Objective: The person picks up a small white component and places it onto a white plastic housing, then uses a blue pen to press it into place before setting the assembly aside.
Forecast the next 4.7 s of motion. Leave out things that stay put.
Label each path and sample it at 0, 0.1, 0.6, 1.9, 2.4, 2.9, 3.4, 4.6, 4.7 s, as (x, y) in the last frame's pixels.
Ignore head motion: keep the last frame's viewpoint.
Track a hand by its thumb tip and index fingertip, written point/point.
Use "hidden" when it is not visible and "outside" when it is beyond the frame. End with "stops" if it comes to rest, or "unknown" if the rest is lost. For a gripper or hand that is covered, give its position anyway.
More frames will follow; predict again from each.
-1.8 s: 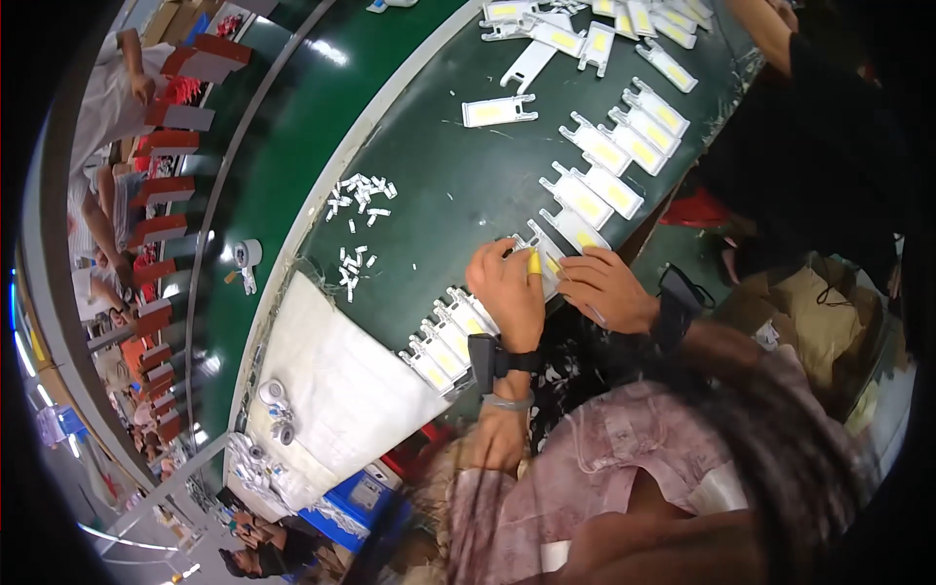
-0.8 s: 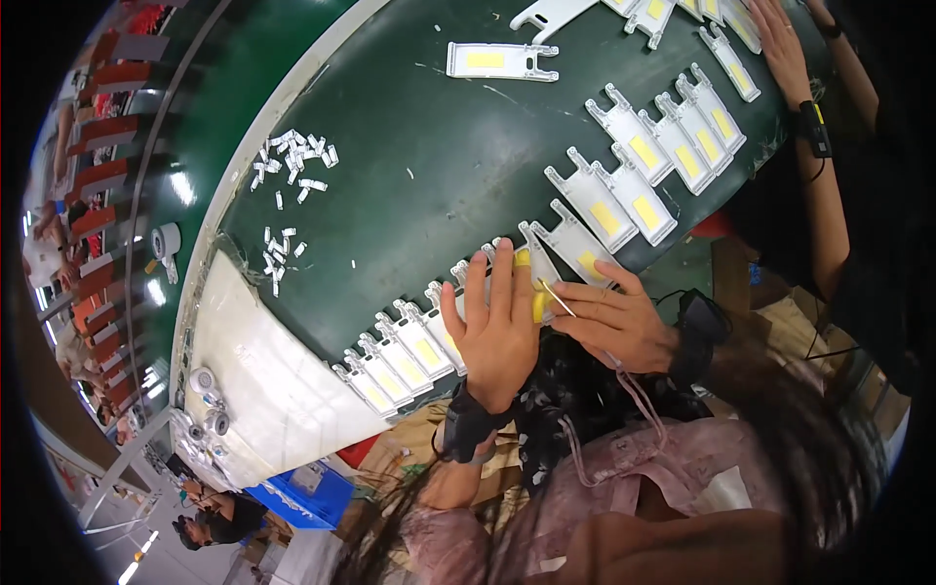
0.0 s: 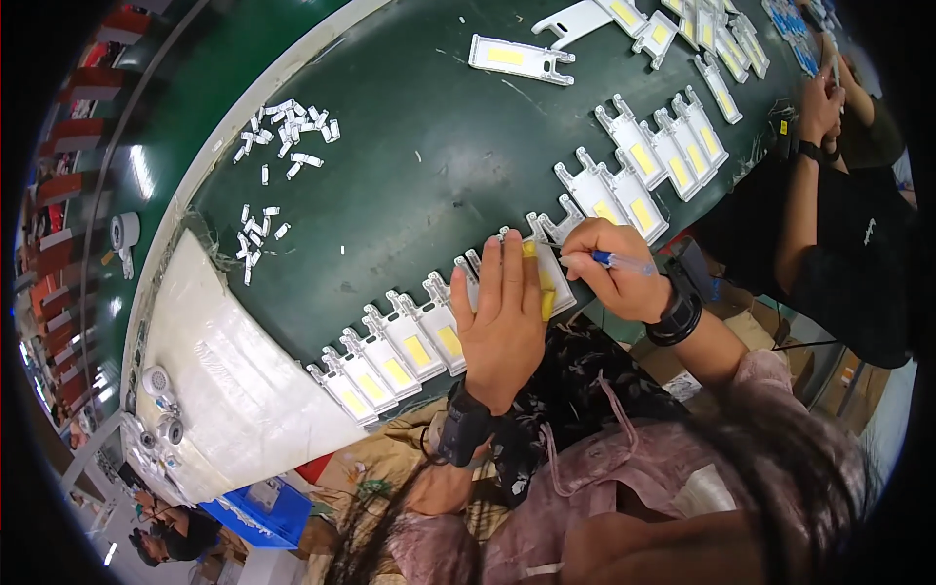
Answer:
blue pen tool: (607, 260) (606, 256) (607, 257) (605, 230) (587, 229) (572, 230) (569, 231) (578, 316) (579, 316)
right hand: (571, 258)/(575, 254) (571, 252)/(575, 248) (569, 256)/(577, 244) (559, 235)/(562, 238) (540, 244)/(543, 246) (530, 247)/(537, 250) (532, 243)/(540, 245) (536, 320)/(533, 309) (536, 319)/(533, 309)

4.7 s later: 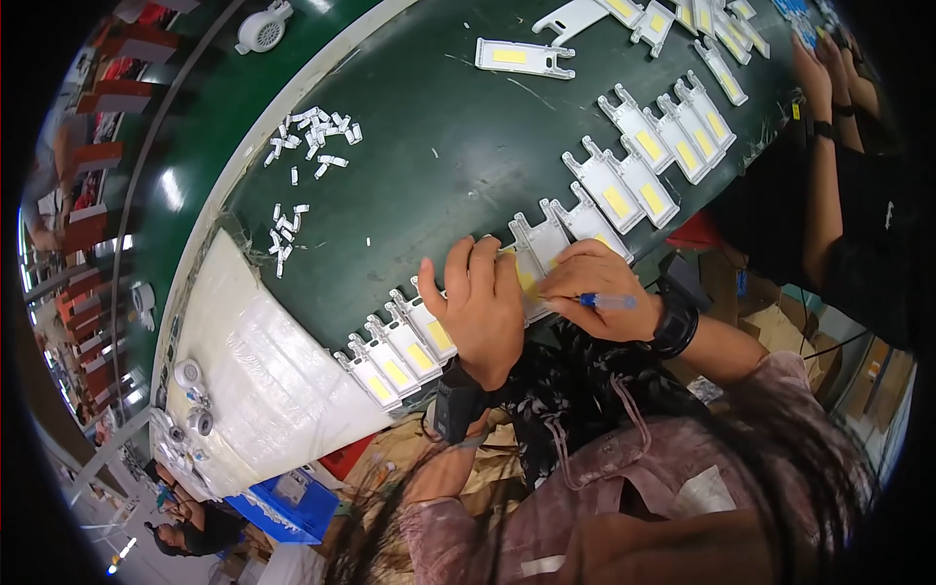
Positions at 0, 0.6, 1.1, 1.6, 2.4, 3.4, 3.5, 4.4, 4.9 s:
blue pen tool: (594, 300) (595, 297) (581, 240) (569, 247) (569, 242) (561, 224) (560, 225) (580, 219) (595, 226)
left hand: (505, 278)/(505, 259) (514, 295)/(507, 264) (520, 296)/(511, 260) (518, 297)/(514, 260) (520, 295)/(511, 257) (523, 299)/(516, 260) (525, 300)/(517, 260) (319, 263)/(307, 243) (302, 227)/(297, 216)
right hand: (551, 305)/(548, 294) (553, 301)/(554, 295) (541, 243)/(547, 248) (527, 247)/(541, 248) (527, 245)/(540, 245) (519, 246)/(525, 246) (519, 247)/(524, 246) (535, 237)/(530, 239) (544, 242)/(541, 245)

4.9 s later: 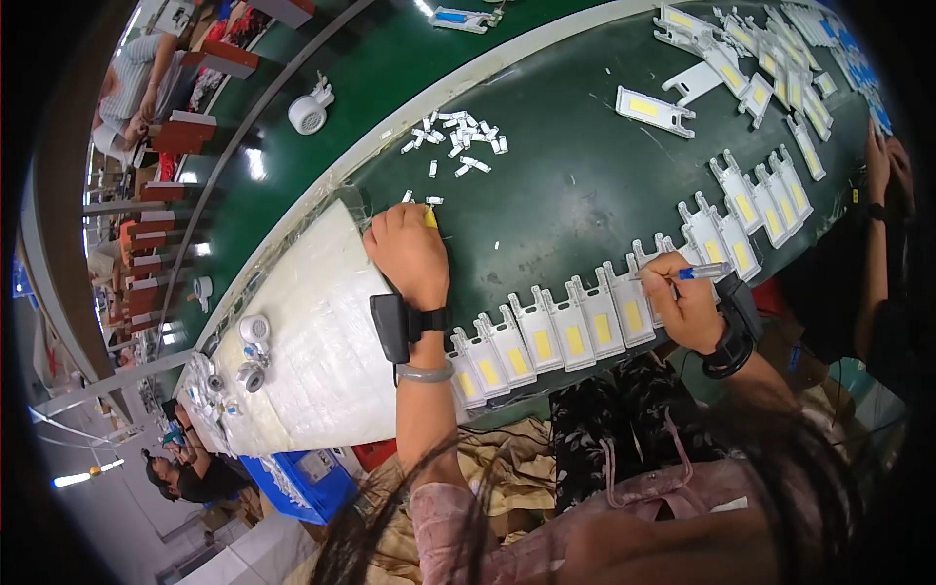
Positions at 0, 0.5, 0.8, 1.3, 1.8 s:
blue pen tool: (693, 272) (655, 372) (654, 369) (655, 368) (657, 352)
left hand: (423, 220)/(421, 208) (561, 324)/(574, 298) (573, 319)/(580, 297) (580, 319)/(581, 302) (590, 333)/(585, 297)
right hand: (649, 279)/(645, 281) (620, 351)/(614, 341) (618, 349)/(612, 339) (617, 350)/(613, 342) (626, 345)/(618, 339)

